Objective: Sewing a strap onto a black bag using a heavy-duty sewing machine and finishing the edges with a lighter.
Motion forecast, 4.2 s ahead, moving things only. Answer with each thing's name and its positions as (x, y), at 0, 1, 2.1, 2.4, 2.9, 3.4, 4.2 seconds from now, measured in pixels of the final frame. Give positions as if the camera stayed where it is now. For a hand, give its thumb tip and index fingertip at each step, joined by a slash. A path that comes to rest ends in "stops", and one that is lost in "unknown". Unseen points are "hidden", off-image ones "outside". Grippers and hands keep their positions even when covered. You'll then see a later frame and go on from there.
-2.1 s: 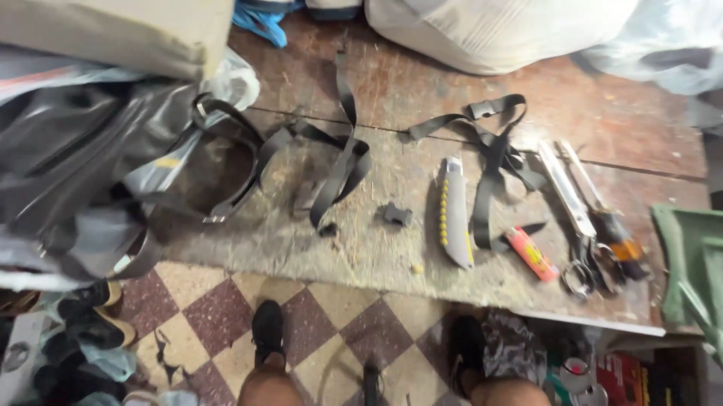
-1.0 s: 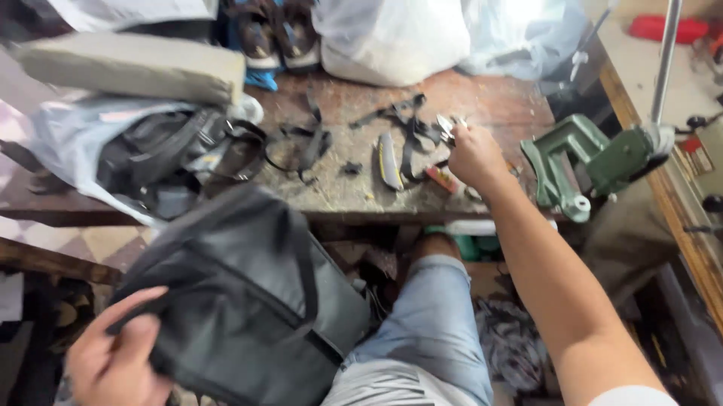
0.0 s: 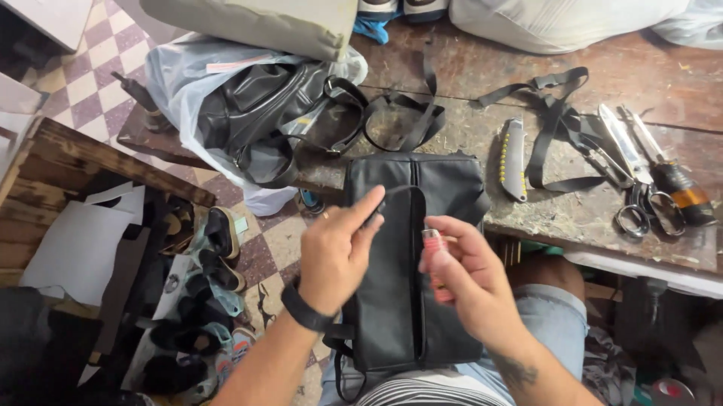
black zippered bag with straps: (416, 262) (429, 248) stops
red lighter: (436, 265) (480, 272) (472, 285) (472, 284) (471, 283) (470, 280) (464, 283)
left hand: (376, 219)/(379, 190) (450, 259)/(442, 216) (452, 256)/(449, 216) (458, 258)/(457, 219) stops
right hand: (436, 254)/(427, 222) (476, 265)/(483, 259) (483, 258)/(449, 281) (479, 250)/(457, 289) (483, 251)/(456, 286) (481, 255)/(457, 284) (474, 258)/(452, 288)

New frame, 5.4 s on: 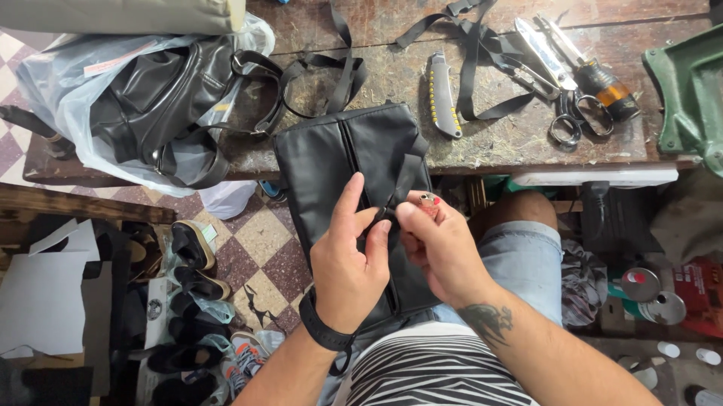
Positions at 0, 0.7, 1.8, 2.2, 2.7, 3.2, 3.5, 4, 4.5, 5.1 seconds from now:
black zippered bag with straps: (359, 211) (355, 212) (356, 211) (356, 211) (356, 212) (354, 211) (355, 210) (354, 212) (354, 212) (335, 274)
red lighter: (427, 209) (399, 247) (403, 238) (403, 238) (400, 236) (398, 239) (399, 236) (410, 228) (420, 208) (484, 161)
left hand: (380, 220)/(357, 176) (365, 210)/(368, 199) (382, 215)/(381, 201) (384, 216)/(381, 200) (383, 215)/(380, 199) (381, 213)/(378, 197) (378, 211)/(376, 195) (371, 205)/(374, 195) (368, 207)/(373, 197) (353, 164)/(367, 158)
right hand: (400, 208)/(394, 213) (403, 214)/(378, 252) (407, 209)/(390, 241) (409, 211)/(391, 241) (406, 209)/(390, 239) (402, 212)/(385, 240) (403, 212)/(384, 237) (409, 197)/(387, 220) (388, 208)/(389, 213) (517, 115)/(526, 99)

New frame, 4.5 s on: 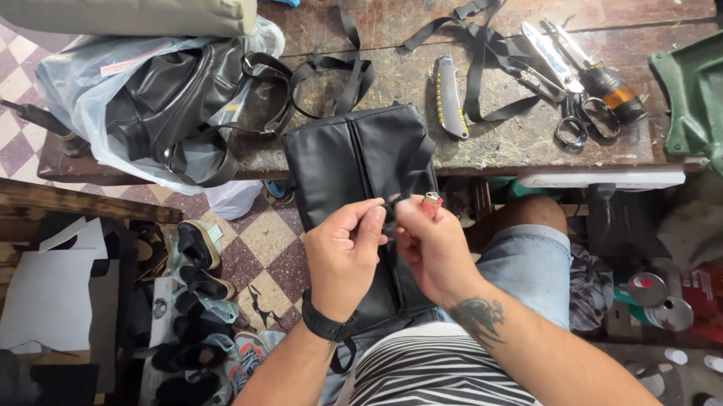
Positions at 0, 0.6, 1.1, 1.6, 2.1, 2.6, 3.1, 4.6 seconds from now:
black zippered bag with straps: (364, 212) (353, 266) (371, 258) (367, 218) (418, 231) (462, 284) outside (471, 258)
red lighter: (428, 209) (492, 163) (540, 129) stops
left hand: (378, 206)/(382, 197) (371, 161)/(386, 155) (398, 72)/(403, 67) unknown
right hand: (396, 209)/(397, 214) (525, 118)/(534, 103) (460, 227)/(447, 200) (543, 251)/(541, 230) outside outside unknown

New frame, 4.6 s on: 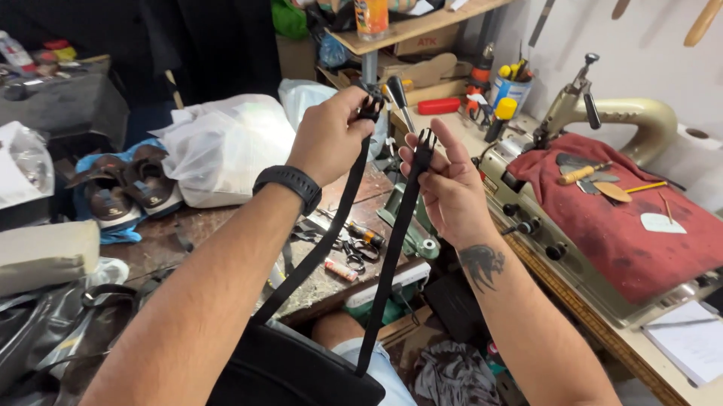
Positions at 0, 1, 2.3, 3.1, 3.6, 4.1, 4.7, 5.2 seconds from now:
black zippered bag with straps: (288, 374) (272, 372) (291, 377) (355, 314) (425, 273) (411, 273) (312, 262) (266, 375)
left hand: (373, 125)/(374, 108) (357, 85)/(363, 62) (413, 122)/(411, 106) unknown
right hand: (421, 179)/(437, 125) (443, 171)/(453, 143) (482, 194)/(497, 169) (474, 189)/(488, 163) (476, 189)/(492, 165) (466, 186)/(483, 159) (397, 304)/(376, 267) (332, 363)/(328, 339)

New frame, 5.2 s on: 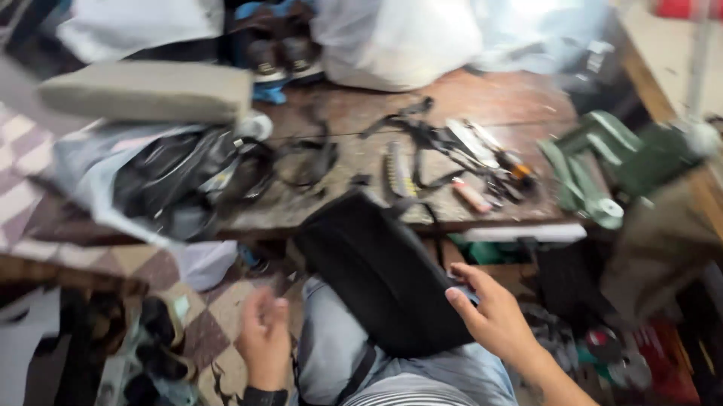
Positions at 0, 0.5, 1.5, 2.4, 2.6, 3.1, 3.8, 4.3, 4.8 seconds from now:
black zippered bag with straps: (384, 274) (364, 287) (324, 281) (297, 278) (296, 277) (313, 263) (309, 269) (310, 266) (315, 262)
left hand: (280, 303)/(265, 292) (274, 292)/(305, 265) (254, 236)/(243, 212) (237, 225)/(229, 202) (238, 223)/(233, 201) (246, 222)/(246, 197) (344, 314)/(299, 280) (348, 307)/(307, 275) (348, 304)/(309, 273)
right hand: (452, 293)/(453, 268) (422, 319)/(415, 304) (507, 168)/(497, 167) (520, 210)/(523, 192) (429, 355)/(424, 326) (666, 327)/(648, 302) (638, 318)/(640, 304) unknown

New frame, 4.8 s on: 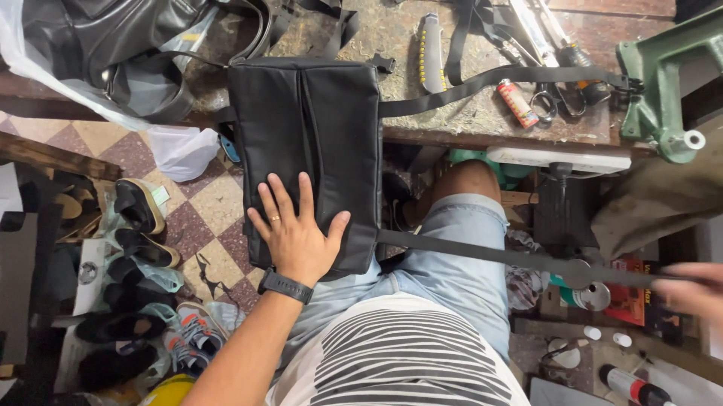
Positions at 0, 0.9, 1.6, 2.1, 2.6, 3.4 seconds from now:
black zippered bag with straps: (307, 164) (338, 184) (344, 179) stops
large black-handled scissors: (544, 56) (544, 56) (544, 56) (544, 56) (544, 53) (563, 193)
loose black webbing strap with buckle: (467, 25) outside outside outside outside outside
left hand: (346, 214)/(303, 175) (277, 162)/(276, 161) outside outside (405, 4)/outside outside
right hand: (658, 287)/(659, 271) (462, 15)/(500, 36) outside outside (553, 111)/(569, 101) (577, 219)/(549, 207)

